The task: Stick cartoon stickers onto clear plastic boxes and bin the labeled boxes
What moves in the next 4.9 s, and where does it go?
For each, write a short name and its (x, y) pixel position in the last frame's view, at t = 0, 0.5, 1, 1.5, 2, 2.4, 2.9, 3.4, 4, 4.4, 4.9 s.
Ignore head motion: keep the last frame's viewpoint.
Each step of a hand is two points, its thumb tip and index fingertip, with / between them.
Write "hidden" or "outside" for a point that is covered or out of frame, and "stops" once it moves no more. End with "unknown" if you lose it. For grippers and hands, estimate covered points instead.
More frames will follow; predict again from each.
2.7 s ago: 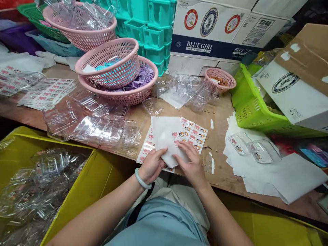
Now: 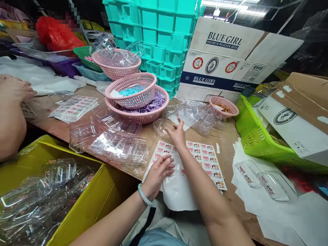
white sticker backing sheet: (178, 188) (178, 188) (178, 188) (178, 188) (178, 188) (178, 188) (178, 188) (187, 188) (181, 184) (178, 175) (176, 184)
clear plastic box: (163, 127) (177, 162) (183, 169) (181, 171) (181, 171) (181, 172) (195, 176) (229, 149) (236, 147) stops
clear plastic box: hidden hidden hidden hidden hidden hidden hidden hidden (168, 147) (180, 144) (172, 139)
left hand: (170, 158)/(171, 156) (167, 149)/(174, 151) (176, 167)/(177, 158) (175, 169)/(178, 162) (175, 169)/(178, 162) (180, 175)/(178, 164) (195, 180)/(194, 164) (189, 176)/(192, 166) (166, 150)/(166, 143) (182, 144)/(177, 139) (174, 187)/(177, 183)
right hand: (169, 128)/(178, 120) (187, 168)/(181, 165) (194, 173)/(194, 169) (188, 175)/(191, 186) (186, 175)/(190, 186) (185, 177)/(191, 188) (206, 182)/(204, 167) (217, 143)/(217, 138) (169, 148)/(167, 146) (178, 196)/(180, 174) (178, 219)/(177, 194)

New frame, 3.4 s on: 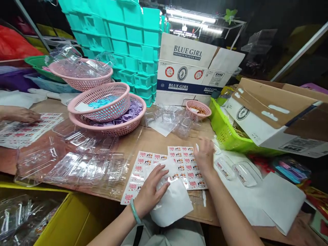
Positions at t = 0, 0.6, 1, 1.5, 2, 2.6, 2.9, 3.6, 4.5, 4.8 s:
white sticker backing sheet: (170, 196) (160, 195) (158, 185) (154, 197) (155, 206) (167, 191) (172, 190) (170, 187) (175, 212) (175, 212)
clear plastic box: (206, 147) (213, 143) stops
clear plastic box: hidden (146, 157) (158, 151) (150, 147) (150, 147) (150, 147) (150, 147) (150, 147) (150, 147) (147, 145)
left hand: (169, 183)/(171, 172) (141, 161)/(144, 153) (160, 152)/(155, 147) (153, 201)/(157, 195) (156, 204)/(159, 197) (167, 194)/(168, 187) (167, 193)/(170, 182) (168, 196)/(173, 179) (150, 170)/(153, 170) (136, 160)/(142, 161)
right hand: (193, 144)/(193, 139) (146, 159)/(144, 156) (160, 209)/(161, 184) (158, 236)/(156, 208) (167, 199)/(162, 189) (175, 187)/(173, 184) (182, 181)/(182, 173) (178, 182)/(177, 182) (161, 165)/(160, 164) (151, 138)/(152, 129)

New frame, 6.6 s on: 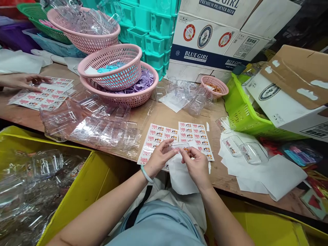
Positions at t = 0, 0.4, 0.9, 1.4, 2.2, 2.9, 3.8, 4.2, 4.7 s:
white sticker backing sheet: (183, 174) (183, 174) (198, 184) (199, 123) (204, 95) (246, 153) (239, 145) (237, 146) (237, 146)
clear plastic box: (223, 124) (223, 124) (223, 124) (223, 124) (218, 130) (222, 126) stops
clear plastic box: (178, 148) (185, 148) (216, 143) hidden hidden hidden hidden hidden hidden
curled white backing sheet: (283, 176) (283, 176) (283, 176) (283, 176) (283, 176) (295, 186) (263, 171) (260, 169) (260, 169)
left hand: (177, 148)/(175, 140) (185, 153)/(183, 141) (184, 187)/(200, 182) (205, 134)/(199, 133) (217, 110)/(211, 104) (248, 153)/(255, 153) (244, 146)/(248, 144) (253, 169)/(251, 156) (257, 172)/(253, 156)
right hand: (180, 149)/(184, 160) (188, 151)/(191, 141) (214, 145)/(224, 141) (236, 149)/(251, 141) (227, 115)/(233, 118) (284, 195)/(290, 184) (245, 158)/(244, 151) (306, 185)/(302, 187) (273, 142)/(271, 143)

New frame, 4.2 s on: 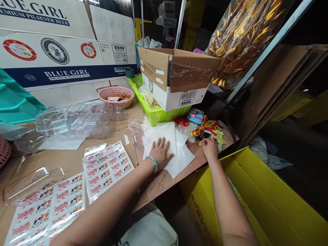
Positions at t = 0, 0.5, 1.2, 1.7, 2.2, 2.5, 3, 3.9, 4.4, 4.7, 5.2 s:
white sticker backing sheet: (163, 138) (163, 138) (157, 140) (157, 143) stops
cartoon sticker sheet: (109, 169) (109, 169) (109, 169) (109, 169) (106, 168) (104, 166) (72, 215) (74, 200) (76, 198) (79, 193) (77, 202)
cartoon sticker sheet: (47, 210) (47, 210) (47, 210) (47, 210) (47, 210) (47, 210) (48, 206) (71, 191) stops
left hand: (173, 154)/(170, 142) (176, 155)/(171, 141) (126, 143)/(119, 128) outside outside/(42, 239) outside outside outside outside outside outside
right hand: (204, 139)/(204, 141) (172, 123)/(173, 124) (144, 141)/(148, 133) outside unknown

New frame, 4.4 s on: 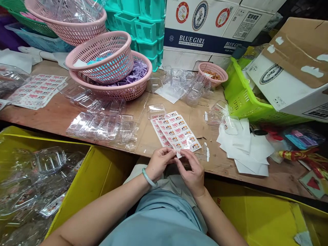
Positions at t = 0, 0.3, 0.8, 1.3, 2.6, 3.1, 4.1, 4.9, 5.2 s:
cartoon sticker sheet: (179, 133) (180, 132) (176, 136) (173, 141) stops
clear plastic box: hidden hidden hidden hidden (176, 77) (179, 125) (173, 137) (177, 137) (189, 146)
left hand: (179, 151)/(176, 155) (181, 151)/(178, 154) (173, 154)/(168, 158) (173, 136)/(174, 140) (175, 78)/(171, 73) (168, 116)/(172, 113) (165, 136)/(167, 130) (170, 138)/(166, 130) (187, 146)/(186, 135)
right hand: (179, 159)/(179, 152) (181, 158)/(179, 152) (210, 143)/(208, 143) (174, 146)/(180, 132) (182, 75)/(198, 51) (185, 119)/(206, 101) (173, 137)/(176, 146) (189, 137)/(202, 127) (201, 148)/(201, 137)

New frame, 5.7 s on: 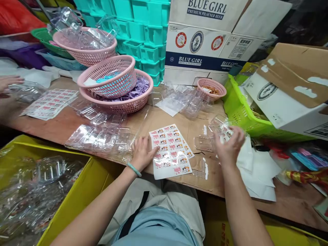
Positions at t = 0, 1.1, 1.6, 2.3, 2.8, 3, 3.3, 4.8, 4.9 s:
cartoon sticker sheet: (171, 154) (166, 153) (164, 152) (166, 161) stops
clear plastic box: (155, 98) (155, 98) (155, 98) (155, 98) (154, 100) (154, 104) (165, 144) (168, 160) (168, 159)
left hand: (158, 146)/(151, 136) (159, 176)/(162, 177) (160, 176)/(161, 177) (167, 143)/(168, 147) (152, 134)/(156, 135) (149, 128)/(154, 129) (153, 133)/(157, 128) (167, 164)/(169, 155) (167, 163)/(168, 154)
right hand: (212, 133)/(224, 127) (163, 166)/(158, 165) (161, 163)/(157, 163) (169, 151)/(175, 138) (156, 102)/(151, 94) (156, 104)/(153, 98) (162, 146)/(167, 135) (170, 162)/(174, 167) (172, 162)/(178, 166)

